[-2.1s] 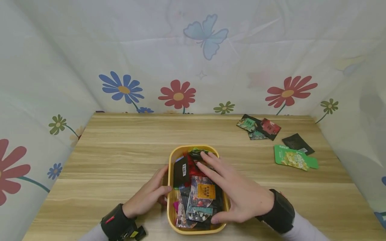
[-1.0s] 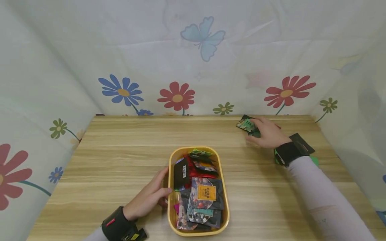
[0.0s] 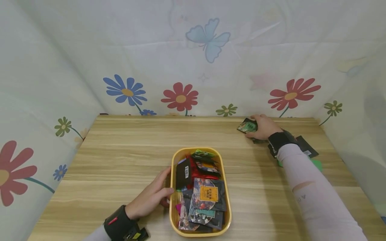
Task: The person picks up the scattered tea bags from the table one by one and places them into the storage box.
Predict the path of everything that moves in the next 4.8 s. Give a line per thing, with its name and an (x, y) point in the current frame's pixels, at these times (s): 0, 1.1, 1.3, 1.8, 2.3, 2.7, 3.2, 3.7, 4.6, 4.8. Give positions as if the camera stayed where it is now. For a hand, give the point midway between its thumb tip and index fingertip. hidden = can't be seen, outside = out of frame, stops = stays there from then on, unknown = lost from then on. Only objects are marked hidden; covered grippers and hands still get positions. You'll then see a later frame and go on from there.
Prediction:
patterned tea bag with light green label: (249, 127) (211, 187) (207, 196) stops
right hand: (249, 125) (211, 182) (210, 188) (228, 162) (254, 133) (262, 128) (266, 128) (267, 129) (271, 132) (275, 133)

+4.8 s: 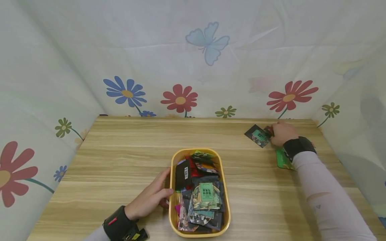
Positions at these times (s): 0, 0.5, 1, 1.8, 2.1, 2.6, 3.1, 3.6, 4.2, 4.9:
red and black tea bag: (270, 131) (270, 130) (269, 126) (214, 167) (205, 191) stops
dark tea bag with teal label: (258, 136) (258, 136) (258, 136) (258, 136) (258, 136) (258, 136) (255, 134) (257, 133) (259, 133) (230, 140)
right hand: (273, 134) (274, 128) (271, 123) (209, 161) (200, 185) (229, 146) (254, 130) (259, 133) (265, 134) (227, 136)

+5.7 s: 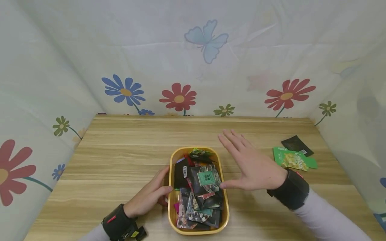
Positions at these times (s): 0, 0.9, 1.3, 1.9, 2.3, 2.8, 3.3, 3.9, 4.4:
bright green pouch: (294, 159) (289, 159) (286, 162) (257, 167) (219, 192) (201, 213) stops
black tea bag with barcode: (297, 145) (297, 145) (297, 145) (297, 145) (297, 145) (297, 145) (297, 145) (288, 149) (281, 148)
right hand: (223, 158) (288, 159) (287, 160) (258, 167) (221, 189) (218, 185) (272, 148) (290, 146) (282, 147)

